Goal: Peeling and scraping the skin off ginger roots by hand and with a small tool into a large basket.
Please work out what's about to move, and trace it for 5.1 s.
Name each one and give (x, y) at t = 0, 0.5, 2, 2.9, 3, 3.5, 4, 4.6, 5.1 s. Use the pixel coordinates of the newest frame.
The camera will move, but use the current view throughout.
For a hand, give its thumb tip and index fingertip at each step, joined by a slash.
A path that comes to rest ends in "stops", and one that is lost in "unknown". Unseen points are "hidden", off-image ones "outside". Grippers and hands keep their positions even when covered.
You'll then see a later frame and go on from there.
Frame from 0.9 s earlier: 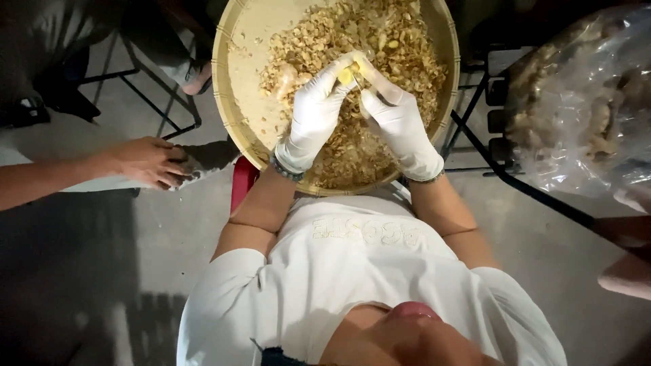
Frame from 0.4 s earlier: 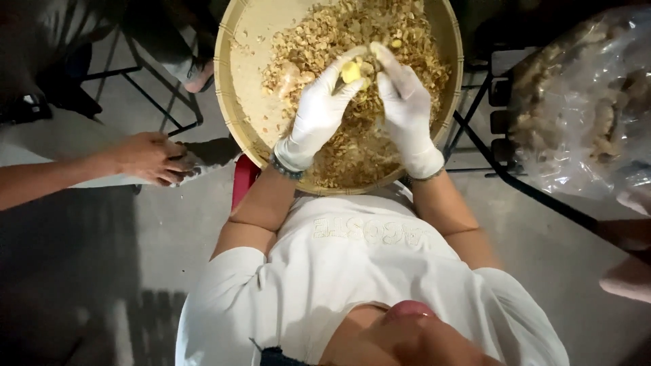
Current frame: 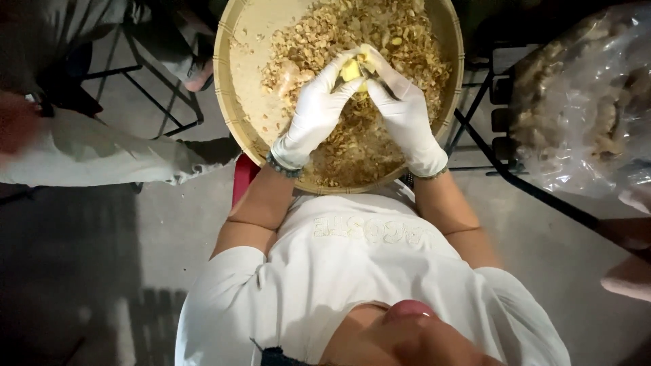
yellow peeled ginger root: (352, 71) (353, 73) (351, 85) (351, 86) (352, 86) (358, 93) (356, 86) (344, 90) (341, 82)
small metal peeling tool: (367, 71) (365, 71) (366, 74) (369, 75) (371, 72) (391, 50) (367, 76) (361, 73) (360, 73)
left hand: (360, 81)/(350, 50) (359, 85)/(351, 53) (347, 70)/(358, 52) (347, 73)/(359, 46) (352, 74)/(358, 45) (362, 86)/(364, 43) (366, 68)/(368, 50) (351, 76)/(349, 55) (353, 82)/(350, 56)
right hand: (365, 83)/(364, 52) (365, 79)/(365, 56) (369, 83)/(366, 55) (365, 84)/(364, 58) (367, 82)/(370, 52) (389, 61)/(397, 30) (371, 77)/(365, 50) (357, 86)/(360, 53) (362, 84)/(363, 60)

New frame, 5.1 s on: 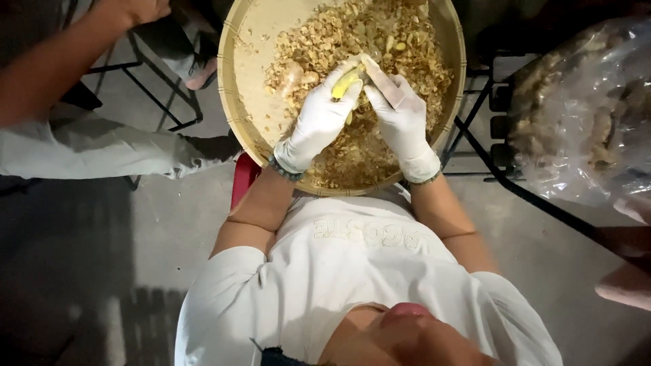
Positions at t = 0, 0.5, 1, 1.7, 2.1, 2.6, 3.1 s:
left hand: (359, 86)/(356, 60) (362, 89)/(358, 61) (362, 85)/(357, 57) (346, 69)/(357, 65) (346, 73)/(355, 70) (335, 62)/(355, 74) (342, 73)/(352, 81)
right hand: (367, 88)/(369, 64) (368, 89)/(369, 60) (367, 84)/(367, 61) (364, 84)/(366, 49) (364, 81)/(360, 58) (359, 88)/(358, 56) (362, 74)/(358, 54)

